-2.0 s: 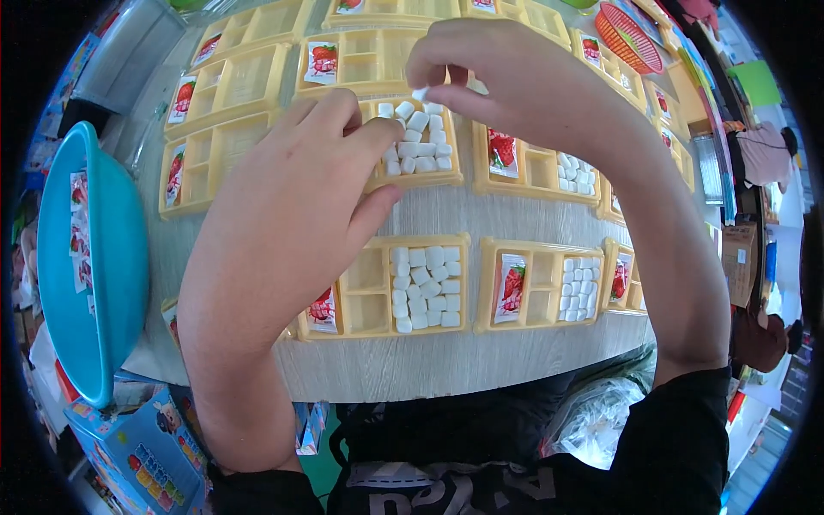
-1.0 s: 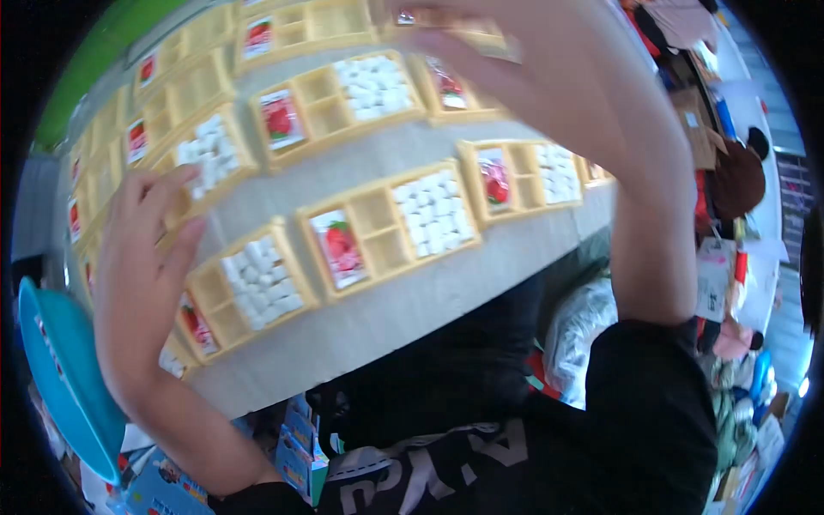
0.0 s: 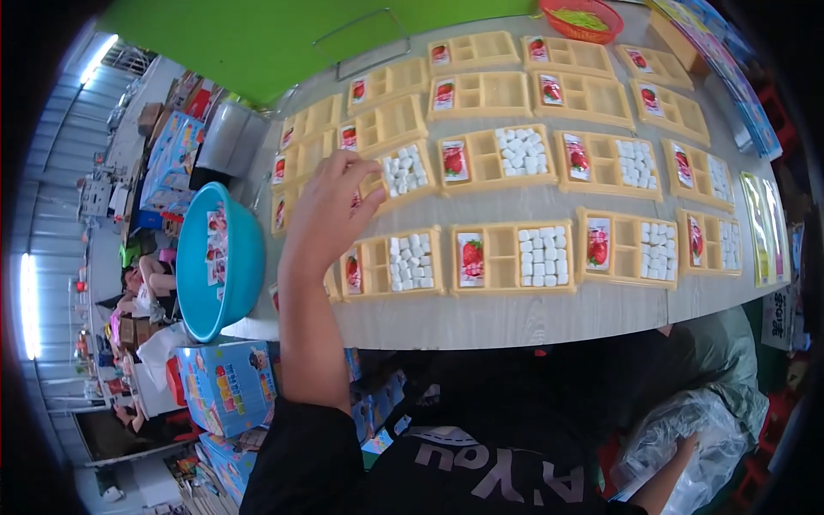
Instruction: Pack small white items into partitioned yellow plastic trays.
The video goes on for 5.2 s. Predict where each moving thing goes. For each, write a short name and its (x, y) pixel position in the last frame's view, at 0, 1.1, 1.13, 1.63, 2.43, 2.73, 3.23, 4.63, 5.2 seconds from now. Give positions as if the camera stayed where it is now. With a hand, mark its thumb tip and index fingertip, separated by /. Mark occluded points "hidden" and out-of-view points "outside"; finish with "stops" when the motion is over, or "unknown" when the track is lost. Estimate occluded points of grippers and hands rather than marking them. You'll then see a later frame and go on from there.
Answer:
few white marshmallows: hidden hidden hidden hidden hidden (622, 257) (402, 167) (421, 163) (408, 169)
left hand: (380, 194)/(374, 173) (397, 206)/(391, 165) (396, 206)/(389, 164) (394, 203)/(384, 162) (397, 205)/(383, 160) (397, 203)/(387, 158) (394, 205)/(376, 167) (403, 204)/(401, 168) (402, 206)/(403, 172)
right hand: (682, 430)/(692, 423) (675, 447)/(689, 438) (674, 445)/(689, 437) (681, 430)/(694, 420) (728, 434)/(734, 434) (633, 268)/(623, 234) (426, 162)/(412, 147) (430, 155)/(435, 151) (429, 166)/(434, 161)

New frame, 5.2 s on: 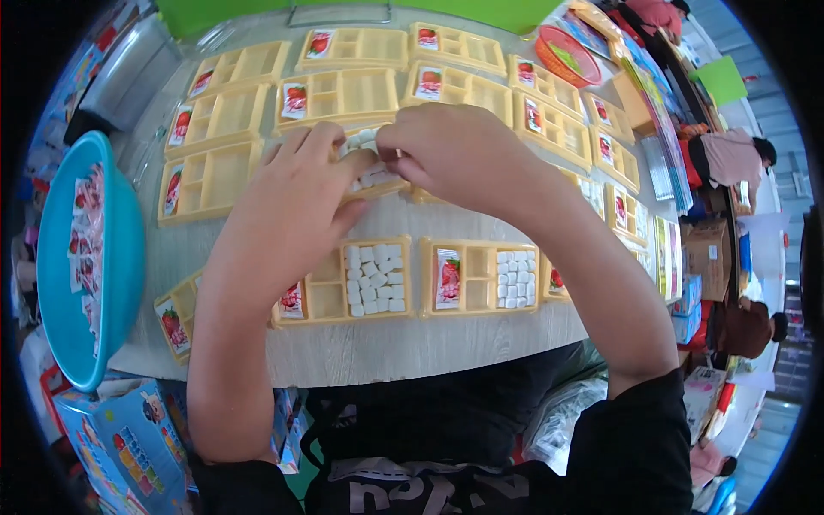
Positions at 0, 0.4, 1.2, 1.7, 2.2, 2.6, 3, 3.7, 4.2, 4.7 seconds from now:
left hand: (355, 201)/(365, 157) (322, 193)/(328, 129) (630, 484)/(613, 476) (679, 498)/(683, 484) (674, 513)/(660, 499) outside outside/(569, 489) (222, 208)/(202, 187) (227, 218)/(211, 170) (217, 201)/(210, 137)
right hand: (399, 158)/(402, 153) (625, 257)/(626, 248) (570, 417)/(569, 419) (555, 413)/(561, 405) (551, 424)/(554, 418) (547, 427)/(559, 417) (552, 427)/(564, 419) (559, 398)/(568, 388) (556, 423)/(562, 416) (554, 430)/(557, 431)

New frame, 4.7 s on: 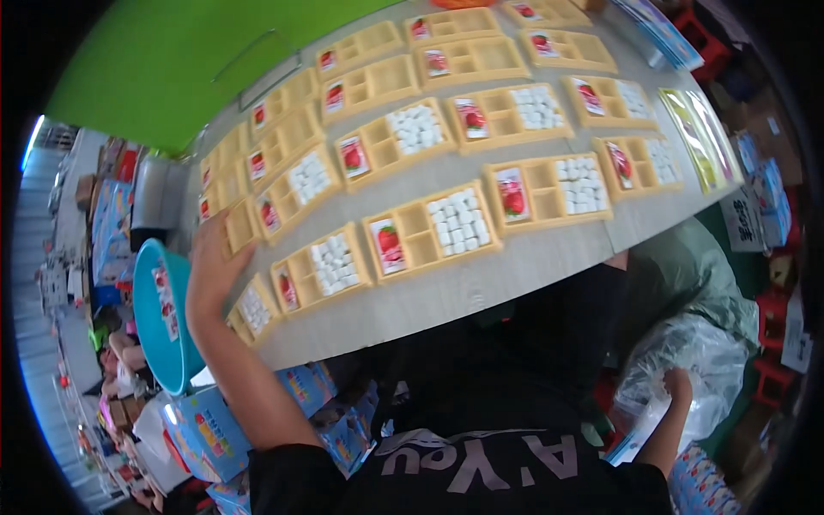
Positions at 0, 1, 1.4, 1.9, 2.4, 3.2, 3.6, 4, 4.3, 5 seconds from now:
yellow partitioned plastic tray: (236, 229) (233, 236) (227, 233) (298, 285) (468, 308) (460, 275) (455, 281) (445, 275) (445, 272) (448, 270)
handful of white marshmallows: hidden hidden hidden hidden hidden hidden (682, 366) (676, 358) (677, 360) (689, 347)
left hand: (248, 250)/(226, 211) (247, 239)/(219, 196) (235, 236)/(213, 205) (299, 303)/(280, 235) (475, 336)/(490, 271) (463, 301)/(458, 261) (439, 289)/(424, 245) (434, 304)/(427, 276) (431, 292)/(428, 273) (431, 295)/(429, 277)
right hand: (664, 382)/(668, 381) (672, 368)/(671, 384) (670, 367)/(669, 383) (676, 369)/(674, 383) (674, 373)/(672, 388) (668, 369)/(671, 382) (679, 360)/(678, 374) (673, 353)/(673, 364) (675, 354)/(674, 363) (689, 342)/(690, 349)

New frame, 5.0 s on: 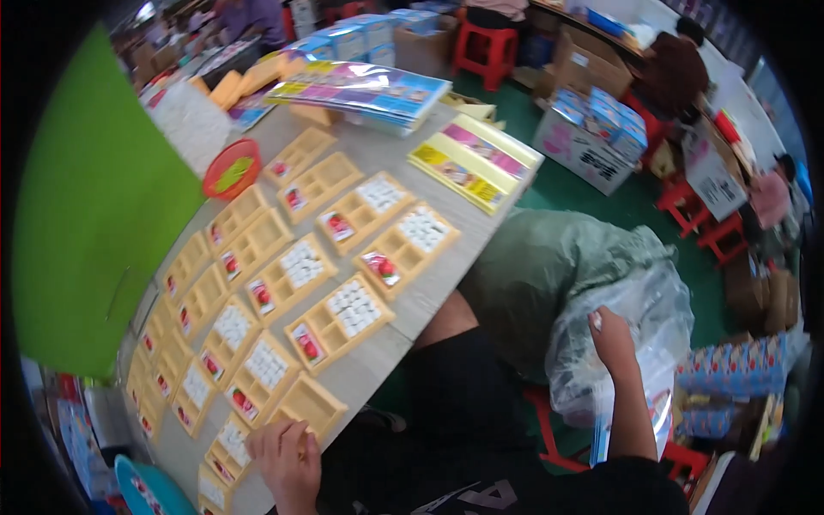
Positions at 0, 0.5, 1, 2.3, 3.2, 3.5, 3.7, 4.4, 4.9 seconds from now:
yellow partitioned plastic tray: (300, 417) (313, 412) (309, 418) (307, 423) (316, 417) stops
handful of white marshmallows: (597, 321) (531, 335) (316, 390) (309, 409) (323, 397) (320, 396) (319, 397) (326, 395) (328, 396)
left hand: (312, 435)/(302, 424) (324, 435)/(311, 423) (335, 431)/(293, 403) (346, 431)/(279, 398) (345, 439)/(331, 425) (344, 441)/(333, 426) (342, 441)/(329, 426) (342, 440)/(328, 420) (344, 440)/(333, 418)
right hand: (593, 318)/(600, 321) (505, 320)/(507, 321) (288, 386)/(289, 387) (296, 403)/(288, 390) (353, 408)/(335, 398) (341, 405)/(324, 393) (337, 401)/(320, 389) (350, 397)/(346, 394) (346, 387)/(342, 378)

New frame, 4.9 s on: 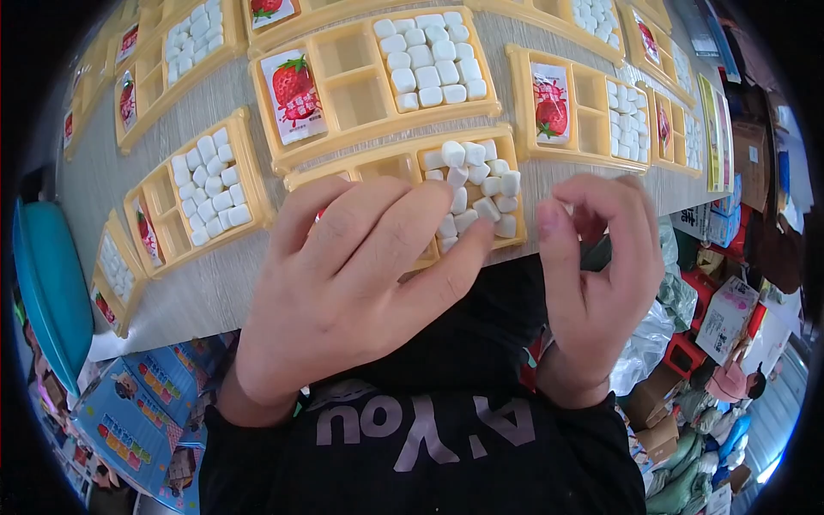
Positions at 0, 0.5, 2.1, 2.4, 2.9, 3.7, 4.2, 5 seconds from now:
left hand: (429, 272)/(459, 235) (436, 273)/(466, 207) (431, 264)/(447, 202) (432, 264)/(448, 176) (449, 292)/(428, 247) (455, 311)/(431, 270) (407, 230)/(407, 176) (371, 239)/(365, 210)
right hand: (535, 207)/(552, 195) (527, 211)/(537, 190) (505, 176)/(514, 150) (530, 211)/(537, 181) (463, 290)/(474, 260) (488, 297)/(500, 265) (497, 242)/(504, 208) (506, 216)/(484, 181)

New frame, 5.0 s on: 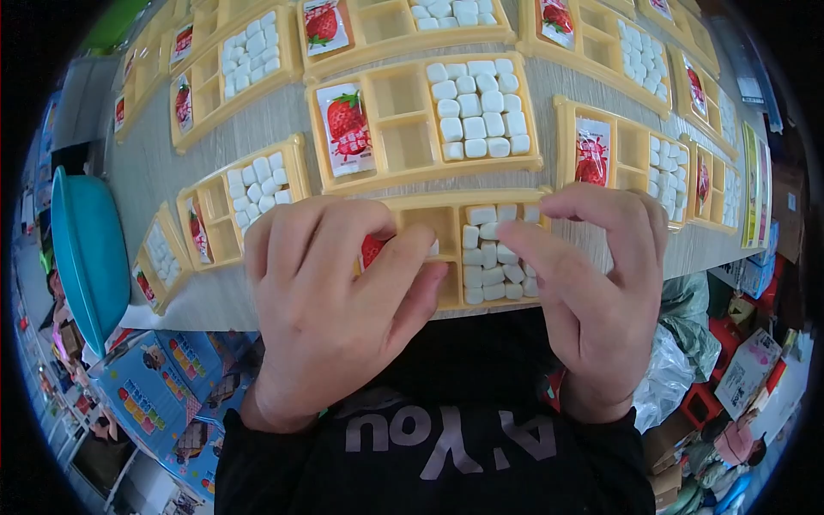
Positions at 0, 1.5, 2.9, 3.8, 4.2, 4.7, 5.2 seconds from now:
yellow partitioned plastic tray: (444, 252) (443, 256) (389, 242) (454, 232) (437, 281) (179, 211) (144, 165)
handful of white marshmallows: (500, 254) (500, 254) (451, 241) (502, 232) (493, 278) (177, 195) (143, 156)
left hand: (409, 270)/(406, 245) (438, 239)/(449, 211) (383, 277)/(358, 219) (460, 287)/(475, 248) (445, 329)/(455, 298) (201, 252)/(148, 215) (150, 190)/(129, 168)
right hand: (535, 265)/(517, 233) (526, 265)/(507, 227) (588, 358)/(597, 356) (590, 365)/(604, 348) (603, 357)/(610, 344) (605, 350)/(612, 340) (598, 359)/(600, 357)

